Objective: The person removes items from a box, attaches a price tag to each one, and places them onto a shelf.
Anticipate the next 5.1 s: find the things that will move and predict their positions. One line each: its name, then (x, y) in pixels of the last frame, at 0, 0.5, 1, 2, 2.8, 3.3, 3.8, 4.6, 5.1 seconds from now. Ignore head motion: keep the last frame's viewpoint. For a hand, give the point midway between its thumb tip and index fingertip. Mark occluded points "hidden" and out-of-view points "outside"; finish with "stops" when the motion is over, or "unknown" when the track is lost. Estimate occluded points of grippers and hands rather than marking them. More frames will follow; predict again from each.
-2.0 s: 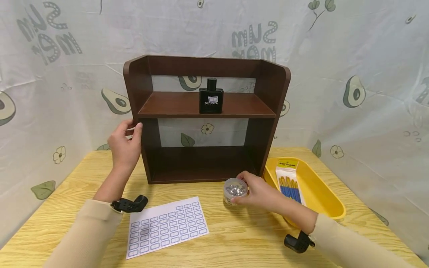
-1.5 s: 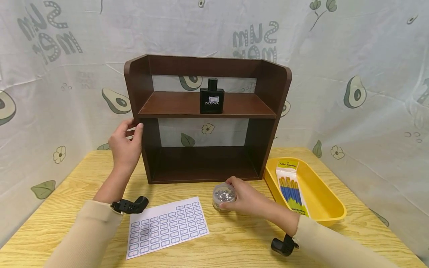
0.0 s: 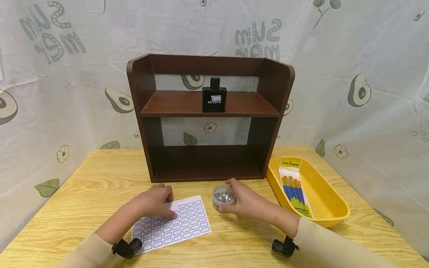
white sheet of blue-bordered labels: (170, 225) (169, 223) (171, 220) (193, 209) (197, 205) (195, 207) (194, 206) (194, 209) (192, 211)
left hand: (178, 211) (179, 209) (179, 204) (198, 194) (209, 189) (212, 189) (213, 189) (213, 186) (210, 185)
right hand: (226, 195) (228, 190) (225, 186) (222, 183) (223, 178) (217, 185) stops

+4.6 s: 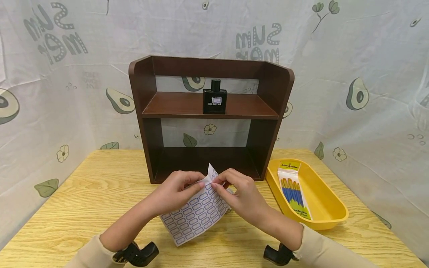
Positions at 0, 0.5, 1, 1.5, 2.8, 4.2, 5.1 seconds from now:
white sheet of blue-bordered labels: (194, 209) (192, 211) (190, 213) (183, 206) (165, 231) (169, 233) (169, 233)
small blue-bordered price sticker: hidden (211, 184) (209, 184) (218, 181) (230, 200) (228, 211) (227, 210)
left hand: (212, 187) (210, 186) (208, 184) (194, 182) (179, 211) (215, 195) (226, 196)
right hand: (217, 187) (216, 188) (216, 188) (225, 184) (238, 202) (237, 212) (235, 211)

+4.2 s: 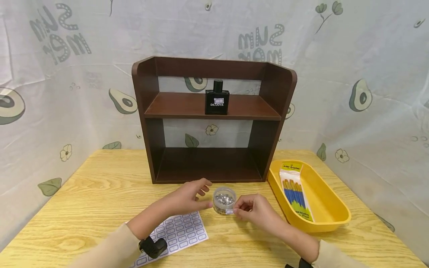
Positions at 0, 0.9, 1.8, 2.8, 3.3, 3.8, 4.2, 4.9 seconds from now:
small blue-bordered price sticker: (230, 211) (229, 211) (228, 211) (228, 211) (228, 211) (227, 212) (227, 212) (221, 200)
left hand: (217, 196) (228, 197) (230, 199) (230, 200) stops
right hand: (238, 213) (236, 212) (236, 212) (238, 213) (232, 204) (232, 203) stops

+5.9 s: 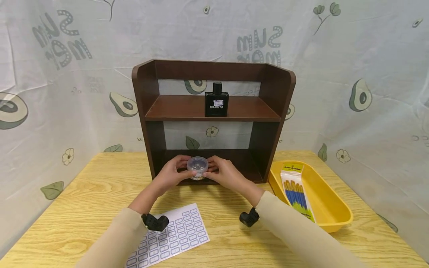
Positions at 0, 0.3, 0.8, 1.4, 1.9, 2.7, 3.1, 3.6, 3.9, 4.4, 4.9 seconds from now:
clear round plastic tub of metal pins: (197, 167) (191, 166) (188, 170) stops
small blue-bordered price sticker: (198, 176) (191, 174) (188, 177) stops
right hand: (208, 169) (201, 167) (197, 171) (197, 171) (205, 172) (264, 179) (298, 181) (309, 195) (306, 199) (305, 198) (302, 196)

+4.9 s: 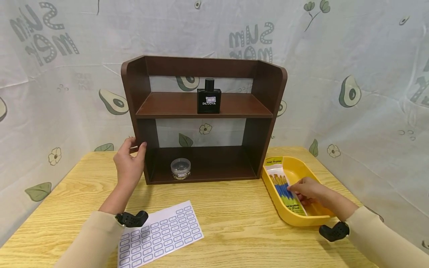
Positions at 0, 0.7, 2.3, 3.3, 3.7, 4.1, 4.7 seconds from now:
pack of blue artist brushes: (284, 188) (284, 187) (293, 165) (242, 195) (228, 201) (225, 206) (226, 207)
right hand: (294, 191) (292, 189) (303, 171) (251, 197) (237, 204) stops

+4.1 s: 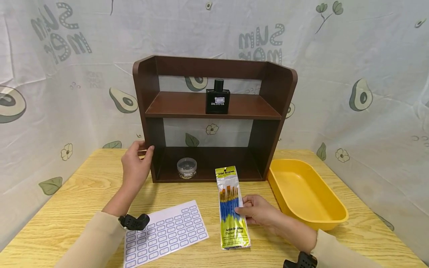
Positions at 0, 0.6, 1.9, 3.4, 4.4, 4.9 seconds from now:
white sheet of blue-bordered labels: (166, 233) (166, 233) (166, 233) (181, 217) (193, 215) (193, 214)
left hand: (154, 145) (154, 146) (175, 215) (192, 198) (213, 198) (217, 195)
right hand: (239, 209) (241, 208) (236, 199) (217, 196) (224, 191) (221, 191)

